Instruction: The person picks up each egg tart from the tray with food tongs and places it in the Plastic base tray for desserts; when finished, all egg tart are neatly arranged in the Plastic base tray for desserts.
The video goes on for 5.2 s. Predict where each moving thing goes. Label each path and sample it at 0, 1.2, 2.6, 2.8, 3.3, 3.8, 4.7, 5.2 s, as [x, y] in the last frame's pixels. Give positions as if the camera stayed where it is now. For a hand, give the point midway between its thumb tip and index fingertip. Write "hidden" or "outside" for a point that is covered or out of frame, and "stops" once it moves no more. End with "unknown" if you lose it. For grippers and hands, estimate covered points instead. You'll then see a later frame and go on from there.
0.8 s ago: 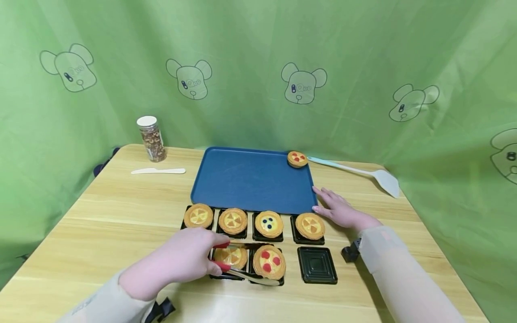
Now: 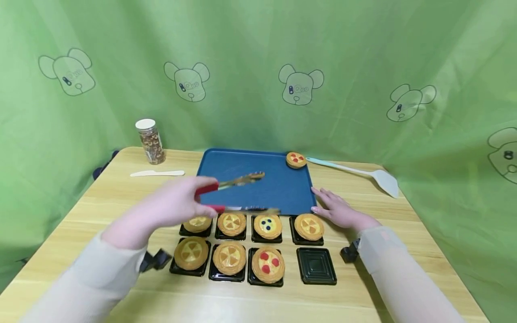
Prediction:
metal food tongs with red handles: [232, 196] [278, 161] [272, 182] [283, 206] [286, 246] [288, 254] [285, 244] [211, 171]
egg tart with red berry topping: [296, 160] [296, 160] [302, 181] [317, 207] [319, 252] [320, 262] stops
left hand: [234, 197] [285, 165] [277, 180] [286, 202] [290, 239] [294, 249] [291, 236] [215, 174]

